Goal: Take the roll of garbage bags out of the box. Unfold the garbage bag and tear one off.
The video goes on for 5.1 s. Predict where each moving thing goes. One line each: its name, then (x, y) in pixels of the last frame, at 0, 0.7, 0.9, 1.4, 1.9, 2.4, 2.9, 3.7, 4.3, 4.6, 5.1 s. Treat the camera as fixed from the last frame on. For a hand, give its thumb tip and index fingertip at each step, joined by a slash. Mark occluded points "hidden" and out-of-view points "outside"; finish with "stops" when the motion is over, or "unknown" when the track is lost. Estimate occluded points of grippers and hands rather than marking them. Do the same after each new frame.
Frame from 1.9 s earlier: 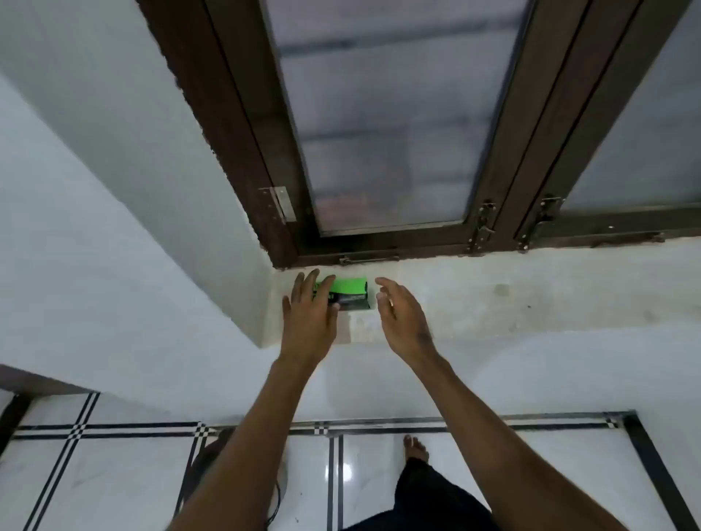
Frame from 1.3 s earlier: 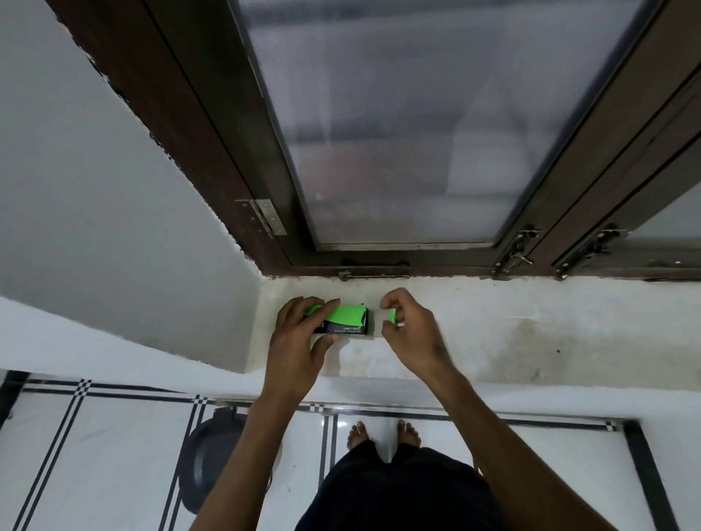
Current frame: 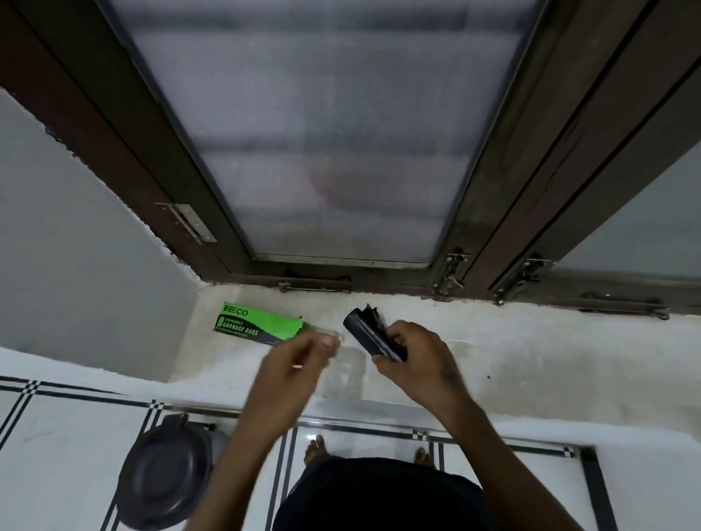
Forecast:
roll of black garbage bags: (375, 336) (388, 350) (401, 355) (455, 358) (422, 353) (420, 344) (397, 336) (419, 349) (421, 355) (418, 360) (422, 350)
single black garbage bag: hidden (466, 347) (496, 353) (573, 378) (509, 366) (517, 356) (521, 356) (549, 329) (602, 335) (602, 332) (611, 333)
left hand: (331, 339)/(342, 342) (418, 328)/(420, 331) (430, 337)/(429, 338) (485, 348)/(483, 338) (443, 335)/(448, 339) (436, 319)/(443, 329) (407, 303)/(425, 318) (429, 324)/(434, 326) (428, 311)/(454, 333) (438, 332)/(445, 337) (436, 323)/(449, 323)
right hand: (375, 355)/(382, 341) (521, 334)/(518, 348) (583, 344)/(580, 355) (489, 321)/(476, 303) (536, 323)/(550, 340) (559, 324)/(585, 331) (577, 327)/(593, 342) (691, 321)/(697, 295) (457, 326)/(474, 346) (458, 349)/(469, 352) (472, 334)/(487, 342)

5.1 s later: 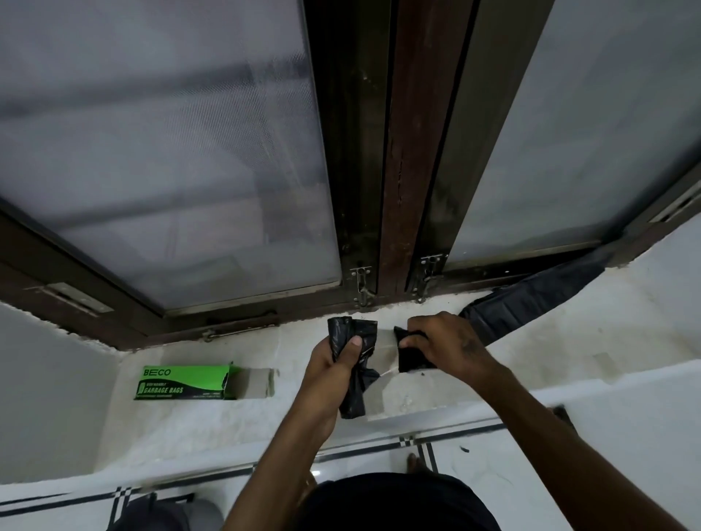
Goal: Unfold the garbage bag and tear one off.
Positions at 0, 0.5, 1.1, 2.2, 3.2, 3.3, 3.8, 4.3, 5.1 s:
green and black garbage bag box: (184, 382) (184, 382) (184, 382) (184, 382) (184, 382) (184, 382) (184, 382) (200, 380) (186, 383)
roll of black garbage bags: (348, 367) (325, 357) (341, 361) (263, 384) (272, 398) (265, 398) (262, 388) (253, 377) (223, 378)
single black garbage bag: (512, 307) (516, 307) (519, 309) (518, 308) (480, 326) stops
left hand: (357, 337)/(369, 333) (322, 325)/(330, 322) (336, 329)/(348, 332) (259, 347)/(270, 352) (252, 397)/(248, 391) (241, 399)/(240, 393) (213, 391)/(223, 414) (213, 402)/(209, 361) (204, 401)/(191, 360)
right hand: (398, 337)/(414, 340) (407, 316)/(412, 337) (424, 355)/(419, 350) (402, 339)/(412, 339) (291, 397)/(283, 370) (283, 397)/(274, 377) (288, 374)/(297, 379) (260, 372)/(275, 354) (222, 377)/(222, 357)

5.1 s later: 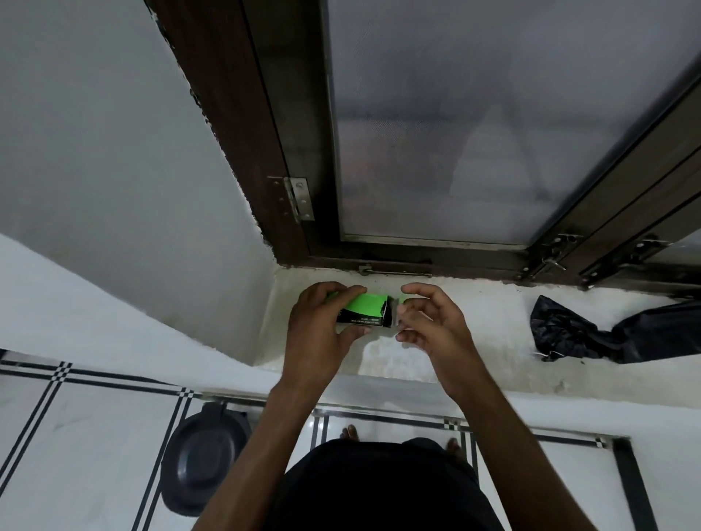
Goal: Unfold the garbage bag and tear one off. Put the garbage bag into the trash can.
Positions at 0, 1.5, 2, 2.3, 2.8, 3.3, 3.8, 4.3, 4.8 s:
green and black garbage bag box: (356, 308) (336, 306) stops
single black garbage bag: (633, 334) (633, 334) (597, 324) (618, 331) (601, 435) outside outside outside outside
left hand: (366, 329)/(359, 288) (532, 340)/(540, 336) (674, 378)/(680, 378) outside outside outside outside outside outside
right hand: (400, 310)/(400, 292) (698, 320)/(686, 309) outside outside outside outside outside outside outside

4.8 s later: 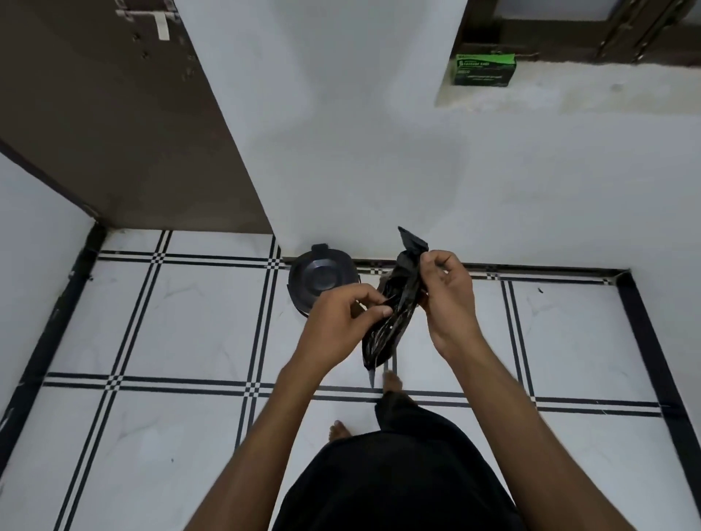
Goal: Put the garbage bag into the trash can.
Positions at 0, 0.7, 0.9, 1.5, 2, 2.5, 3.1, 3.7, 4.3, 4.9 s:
single black garbage bag: (395, 301) (359, 199) (351, 191) (330, 209) (326, 185) (331, 169) (330, 169) (334, 181) (316, 201) (323, 186)
left hand: (388, 306)/(386, 308) (291, 188)/(305, 199) (283, 181)/(300, 185) (289, 147)/(302, 174) (265, 185)/(275, 185) (292, 135)/(303, 133) (259, 163)/(265, 166) (280, 162)/(259, 173) (226, 151)/(234, 143) (246, 163)/(245, 157)
right hand: (423, 253)/(419, 260) (406, 199)/(405, 181) (418, 195)/(414, 179) (354, 194)/(349, 181) (389, 158)/(365, 158) (358, 156)/(368, 159) (404, 181)/(386, 160) (422, 159)/(424, 167) (415, 229)/(414, 229) (405, 219)/(399, 219)

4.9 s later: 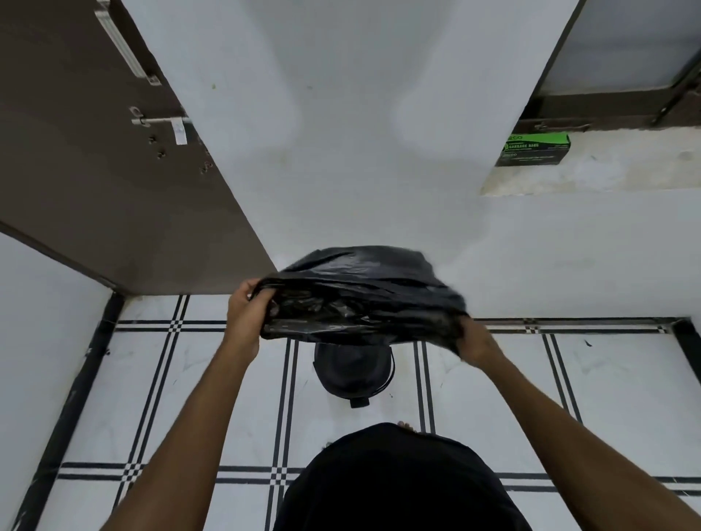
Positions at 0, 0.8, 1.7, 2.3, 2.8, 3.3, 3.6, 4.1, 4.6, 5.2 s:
single black garbage bag: (361, 299) (367, 344) (344, 359) (313, 372) (320, 387) (334, 395) (325, 404) (330, 374) (345, 362) (348, 365)
left hand: (275, 288)/(274, 283) (280, 386)/(269, 375) (243, 379)/(244, 374) (216, 382)/(217, 383) (231, 385)/(234, 379) (240, 380)/(252, 373) (230, 392)/(237, 386) (246, 376)/(261, 367) (276, 381)/(292, 377) (305, 379)/(315, 376)
right hand: (459, 330)/(449, 327) (462, 362)/(455, 358) (420, 352)/(424, 336) (427, 362)/(423, 356) (415, 389)/(406, 375) (418, 396)/(410, 381) (410, 401)/(404, 380) (408, 394)/(403, 374) (410, 389)/(409, 386) (397, 381)/(398, 378)

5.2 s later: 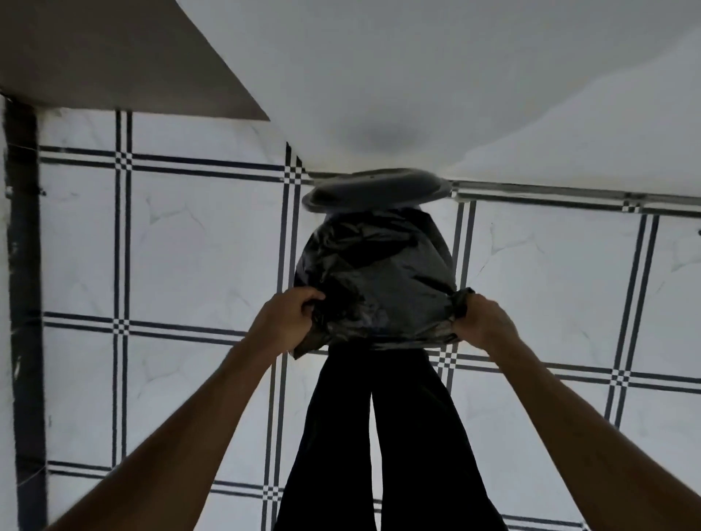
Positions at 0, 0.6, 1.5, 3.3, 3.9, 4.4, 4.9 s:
single black garbage bag: (378, 282) (383, 279) (373, 246) (372, 243) (373, 226) (376, 237) (375, 242)
left hand: (305, 305)/(323, 296) (341, 292)/(357, 291) (317, 238)/(320, 244) (306, 232)/(317, 228) unknown
right hand: (459, 319)/(459, 307) (451, 326)/(447, 328) (430, 248)/(428, 233) (424, 230)/(423, 210) (433, 221)/(433, 187) (440, 266)/(429, 252) (435, 293)/(428, 287)

